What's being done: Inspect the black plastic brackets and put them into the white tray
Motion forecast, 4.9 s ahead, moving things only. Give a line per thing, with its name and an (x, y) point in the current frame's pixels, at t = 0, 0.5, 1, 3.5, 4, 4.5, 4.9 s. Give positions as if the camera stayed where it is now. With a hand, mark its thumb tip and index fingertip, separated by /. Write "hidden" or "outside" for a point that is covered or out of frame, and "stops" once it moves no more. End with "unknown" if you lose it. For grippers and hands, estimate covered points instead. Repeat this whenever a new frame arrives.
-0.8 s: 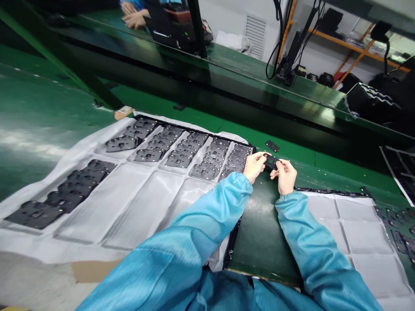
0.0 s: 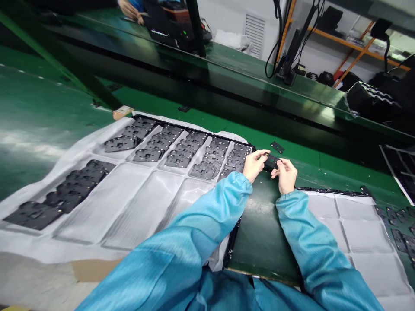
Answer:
black plastic bracket: (271, 162) (271, 163) (271, 163) (34, 213) (32, 209) (29, 219) (29, 219)
black plastic bracket: (278, 148) (278, 148) (278, 148) hidden hidden (256, 159) (266, 164)
left hand: (268, 157)/(270, 153) (269, 157)/(270, 154) (268, 157)/(270, 155) (46, 214)/(14, 209) (49, 214)/(40, 197) (260, 158)/(258, 149) (270, 160)/(263, 157)

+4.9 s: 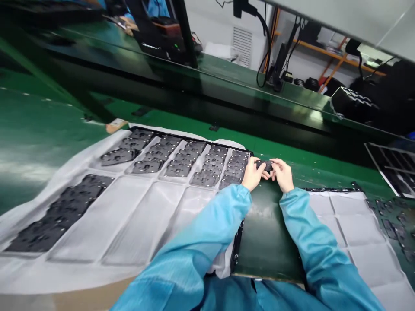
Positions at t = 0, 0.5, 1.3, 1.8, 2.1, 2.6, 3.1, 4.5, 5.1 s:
left hand: (267, 162)/(261, 161) (268, 165)/(265, 164) (269, 166)/(266, 164) (269, 165)/(266, 163) (268, 165)/(265, 163) (269, 165)/(262, 168) (268, 165)/(262, 169) (269, 165)/(266, 163) (264, 161)/(266, 161)

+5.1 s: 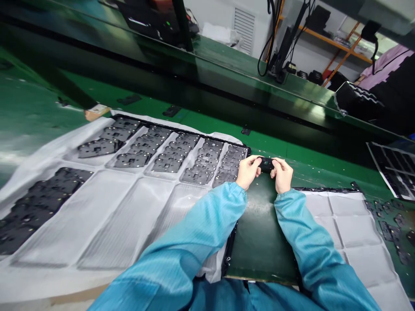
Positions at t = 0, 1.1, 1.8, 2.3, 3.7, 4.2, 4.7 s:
black plastic bracket: (266, 165) (261, 163) (263, 165) (261, 166) (102, 180) stops
black plastic bracket: (246, 130) (246, 130) (246, 130) (246, 130) hidden hidden (289, 149)
left hand: (262, 158)/(264, 159) (259, 158)/(262, 156) (260, 159)/(263, 157) (260, 156)/(265, 156) (275, 141)/(265, 135) (291, 144)/(284, 136) (282, 156)/(283, 155)
right hand: (274, 160)/(273, 159) (267, 163)/(267, 168) (269, 164)/(268, 170) (267, 164)/(268, 168) (262, 167)/(261, 171) unknown

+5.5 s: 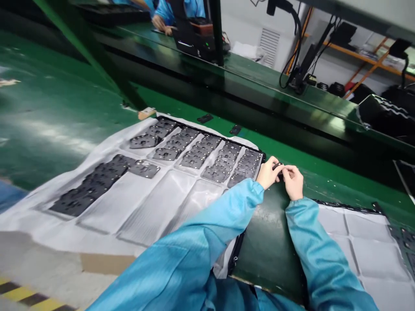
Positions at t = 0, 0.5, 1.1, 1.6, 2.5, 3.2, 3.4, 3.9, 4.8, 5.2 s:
left hand: (283, 167)/(280, 167) (284, 175)/(283, 176) (284, 175)/(283, 175) (285, 174)/(284, 171) (288, 172)/(284, 171) (276, 161)/(275, 167) (274, 162)/(276, 167) unknown
right hand: (285, 169)/(284, 168) (285, 169)/(284, 172) (287, 171)/(283, 170) (286, 170)/(285, 167) (292, 168)/(292, 169) (285, 170)/(288, 170) stops

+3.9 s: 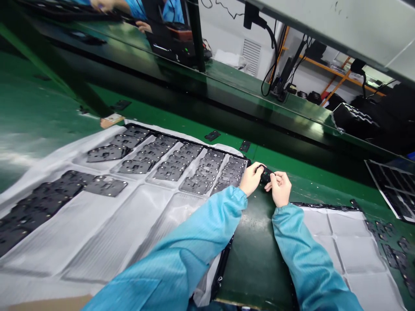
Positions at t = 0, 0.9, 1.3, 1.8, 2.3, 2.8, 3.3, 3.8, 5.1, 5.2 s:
black plastic bracket: (266, 176) (265, 176) (265, 175) (266, 175) (268, 175) (268, 175) (266, 176) (110, 167) (111, 192) (111, 194)
right hand: (272, 174)/(274, 175) (270, 175)/(272, 176) (270, 175)/(273, 176) (270, 176)/(272, 176) (276, 173)/(276, 173) (276, 173)/(275, 172) (276, 176)/(275, 173) (274, 173)/(276, 175) (265, 179)/(265, 179) (267, 178)/(265, 183)

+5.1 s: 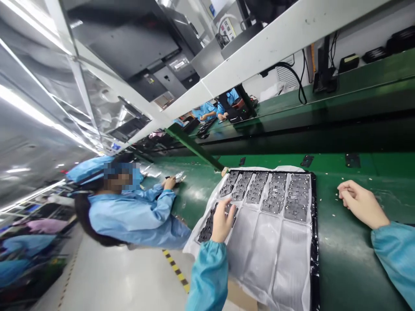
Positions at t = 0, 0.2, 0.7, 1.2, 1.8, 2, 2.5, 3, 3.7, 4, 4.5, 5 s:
black plastic bracket: (352, 161) (352, 161) (353, 157) (353, 154) (340, 186) (342, 186) (346, 186) (344, 186) (348, 186) (348, 185) (342, 183) (342, 187)
left hand: (233, 207)/(233, 199) (270, 187)/(273, 184) (379, 166)/(372, 151) (363, 149)/(355, 151) (352, 189)/(345, 192) (353, 190)/(347, 192) (354, 189)/(348, 190) (357, 190)/(347, 183) (358, 188)/(350, 183) (339, 176)/(343, 177) (333, 176)/(339, 177) (333, 178)/(339, 180)

